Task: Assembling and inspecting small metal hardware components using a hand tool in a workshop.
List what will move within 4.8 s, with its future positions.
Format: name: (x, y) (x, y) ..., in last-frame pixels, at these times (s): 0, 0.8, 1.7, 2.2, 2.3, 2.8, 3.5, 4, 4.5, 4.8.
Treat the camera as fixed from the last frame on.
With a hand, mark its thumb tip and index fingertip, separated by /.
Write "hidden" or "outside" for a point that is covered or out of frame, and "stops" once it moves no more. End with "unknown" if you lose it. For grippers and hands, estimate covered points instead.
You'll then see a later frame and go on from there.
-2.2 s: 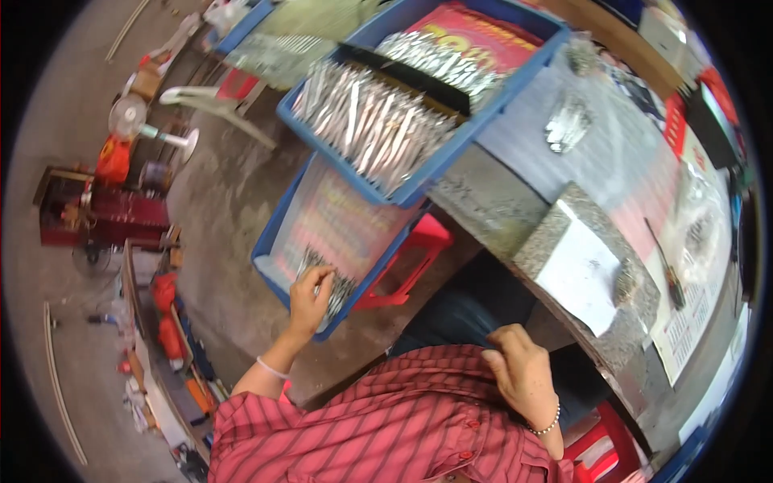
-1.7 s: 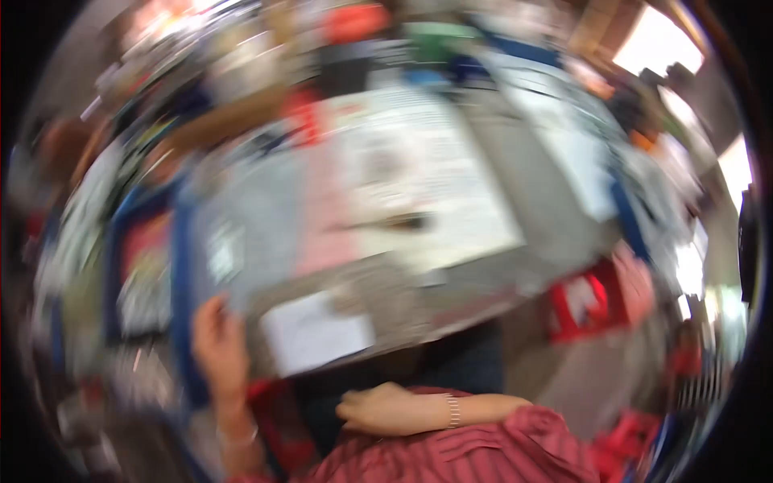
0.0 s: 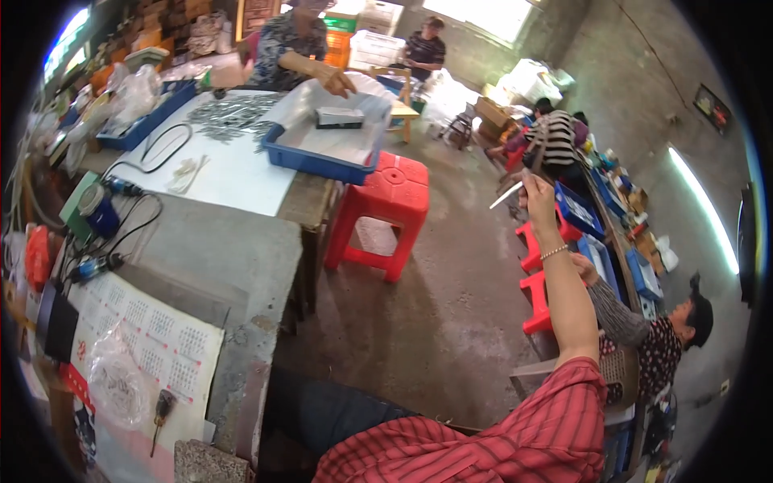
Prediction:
slim silver metal tool: (506, 194) (307, 107) hidden hidden hidden hidden hidden hidden hidden hidden
right hand: (526, 171)/(514, 180) (309, 82)/(310, 88) unknown

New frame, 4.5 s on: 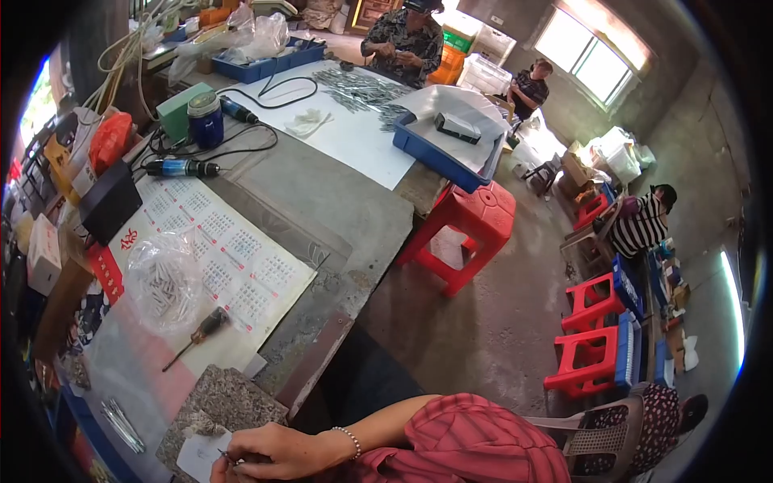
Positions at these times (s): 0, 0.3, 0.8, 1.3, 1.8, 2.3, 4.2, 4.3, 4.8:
slim silver metal tool: (227, 456) (234, 454) (234, 453) (230, 460) (229, 461) (231, 465) hidden outside hidden
left hand: (239, 470)/(221, 453) (251, 470)/(238, 456) (253, 471)/(242, 460) (250, 476)/(243, 466) (248, 476)/(241, 466) (250, 480)/(244, 467) outside outside outside
right hand: (245, 470)/(234, 457) (244, 465)/(248, 454) (237, 461)/(249, 451) (244, 472)/(252, 460) (243, 472)/(252, 457) (245, 475)/(257, 462) outside outside outside

